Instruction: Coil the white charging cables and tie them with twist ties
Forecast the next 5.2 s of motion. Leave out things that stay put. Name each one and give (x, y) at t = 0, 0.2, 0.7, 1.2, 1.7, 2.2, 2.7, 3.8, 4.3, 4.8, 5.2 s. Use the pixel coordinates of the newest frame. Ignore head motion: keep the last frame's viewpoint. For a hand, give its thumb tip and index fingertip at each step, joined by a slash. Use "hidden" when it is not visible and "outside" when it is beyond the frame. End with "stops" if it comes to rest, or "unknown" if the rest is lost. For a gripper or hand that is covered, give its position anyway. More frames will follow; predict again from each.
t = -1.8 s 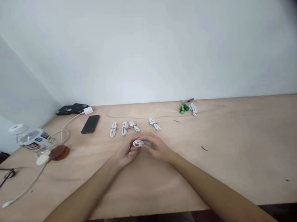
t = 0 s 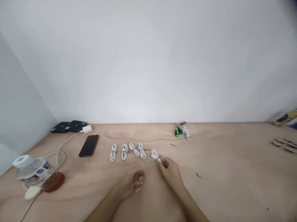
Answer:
white charging cable: (157, 157) (148, 160) (142, 163) (144, 169) (143, 168) (145, 171) (143, 167) (151, 180) (147, 173) (143, 172) (145, 182)
black twist tie: (158, 158) (150, 159) (146, 161) (148, 165) (147, 165) (149, 169) (147, 166) (153, 177) (163, 163) (158, 167) (158, 167)
left hand: (145, 169)/(145, 176) (148, 167)/(148, 165) (145, 163)/(145, 164) (147, 166)/(151, 165) (146, 166)/(147, 166) (148, 169)/(152, 167) (146, 167)/(148, 166) (153, 178)/(152, 175) (148, 169)/(150, 166) (144, 173)/(143, 171) (128, 187)/(131, 183)
right hand: (159, 161)/(159, 165) (152, 164)/(153, 168) (148, 165)/(147, 164) (152, 164)/(150, 167) (150, 166)/(148, 166) (153, 164)/(151, 167) (152, 163)/(150, 159) (153, 165)/(153, 165) (164, 158)/(163, 161) (150, 180)/(148, 174) (158, 187)/(156, 188)

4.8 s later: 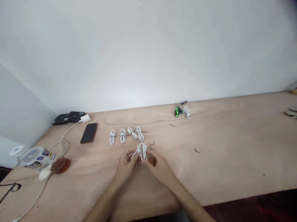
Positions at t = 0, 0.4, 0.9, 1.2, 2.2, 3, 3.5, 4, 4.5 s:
white charging cable: (142, 152) (144, 161) (149, 165) (148, 170) (147, 163) (149, 166) (150, 171) (149, 173) (149, 178)
left hand: (139, 154)/(139, 152) (125, 166)/(129, 163) (108, 167)/(111, 161) (98, 170)/(101, 160) (95, 168)/(95, 164) (138, 175)/(137, 167) (141, 178)/(141, 173) (144, 186)/(145, 185) (135, 176)/(134, 171)
right hand: (145, 159)/(143, 154) (153, 164)/(151, 165) (171, 158)/(169, 159) (189, 154)/(188, 149) (201, 161)/(201, 160) (154, 177)/(152, 177) (147, 183)/(142, 181) (152, 187)/(146, 184) (166, 176)/(164, 176)

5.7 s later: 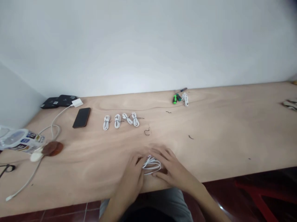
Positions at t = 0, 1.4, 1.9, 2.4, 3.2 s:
white charging cable: (151, 165) (139, 138) (132, 123) stops
black twist tie: (147, 132) hidden (146, 131) (138, 132) (137, 128)
left hand: (141, 169)/(152, 156) (143, 138)/(144, 144) (132, 128)/(131, 135) unknown
right hand: (155, 174)/(148, 154) (142, 129)/(144, 135) (147, 132)/(149, 134) (141, 131)/(140, 135) (142, 126)/(143, 131)

